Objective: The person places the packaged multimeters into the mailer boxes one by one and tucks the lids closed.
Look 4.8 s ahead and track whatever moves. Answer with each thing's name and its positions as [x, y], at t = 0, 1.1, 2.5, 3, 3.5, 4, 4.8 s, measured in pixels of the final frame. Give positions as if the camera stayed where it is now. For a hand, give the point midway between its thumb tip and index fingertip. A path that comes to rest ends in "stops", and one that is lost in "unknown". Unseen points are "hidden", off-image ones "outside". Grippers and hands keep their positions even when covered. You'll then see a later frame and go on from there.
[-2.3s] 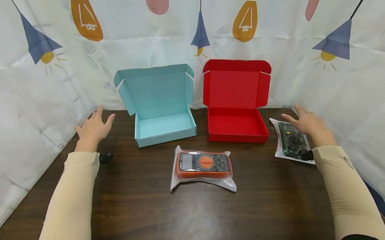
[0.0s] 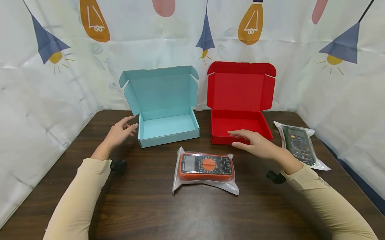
orange multimeter in clear bag: [206, 168] [206, 168] [206, 168] [206, 166] [205, 161] [204, 151] [197, 139]
left hand: [128, 119] [131, 123] stops
right hand: [227, 141] [196, 163] [193, 174] [193, 172] [193, 167] [193, 156] [185, 144]

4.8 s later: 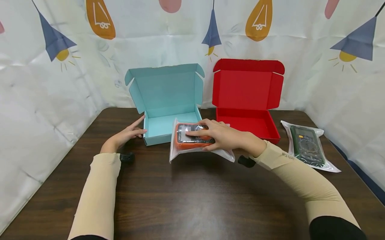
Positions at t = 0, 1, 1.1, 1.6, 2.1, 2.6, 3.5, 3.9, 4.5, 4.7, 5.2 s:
orange multimeter in clear bag: [202, 137] [187, 123] [186, 122] [185, 120] [180, 118] [178, 115] [173, 116] [171, 116] [172, 121] stops
right hand: [190, 142] [176, 127] [174, 126] [173, 124] [168, 122] [165, 119] [160, 121] [160, 122] [160, 126] stops

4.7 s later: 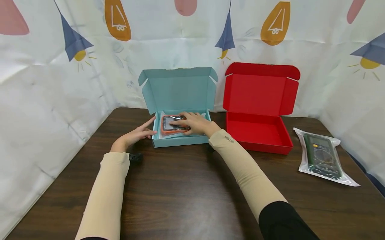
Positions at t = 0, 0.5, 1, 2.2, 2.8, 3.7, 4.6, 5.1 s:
left hand: [148, 124] [147, 124] [148, 125] [148, 124] [146, 124] [132, 100] [135, 92] [139, 92]
right hand: [170, 128] [171, 129] [171, 129] [178, 125] [191, 117] [214, 95] [207, 94] [203, 97]

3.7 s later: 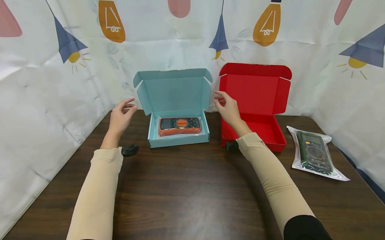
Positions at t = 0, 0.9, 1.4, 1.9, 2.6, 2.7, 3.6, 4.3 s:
left hand: [128, 101] [130, 93] [134, 93] [134, 95] [135, 98] [135, 99] [135, 103] [137, 104]
right hand: [209, 96] [201, 94] [198, 98] [197, 100] [198, 103] [198, 103] [199, 107] [199, 109]

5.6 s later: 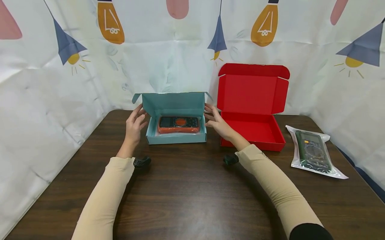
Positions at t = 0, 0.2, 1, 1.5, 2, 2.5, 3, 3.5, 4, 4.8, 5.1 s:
left hand: [135, 109] [135, 109] [135, 113] [134, 116] [130, 112] [129, 104] [136, 104] [138, 109] [138, 113] [140, 118] [142, 120]
right hand: [199, 113] [200, 114] [200, 119] [200, 122] [206, 115] [201, 105] [198, 106] [198, 110] [197, 113] [196, 120] [196, 123]

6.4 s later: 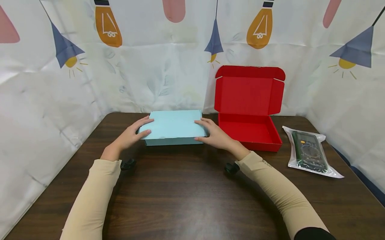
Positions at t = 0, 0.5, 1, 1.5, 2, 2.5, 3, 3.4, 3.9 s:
right hand: [189, 130] [189, 133] [187, 135] [187, 138] [185, 138] unknown

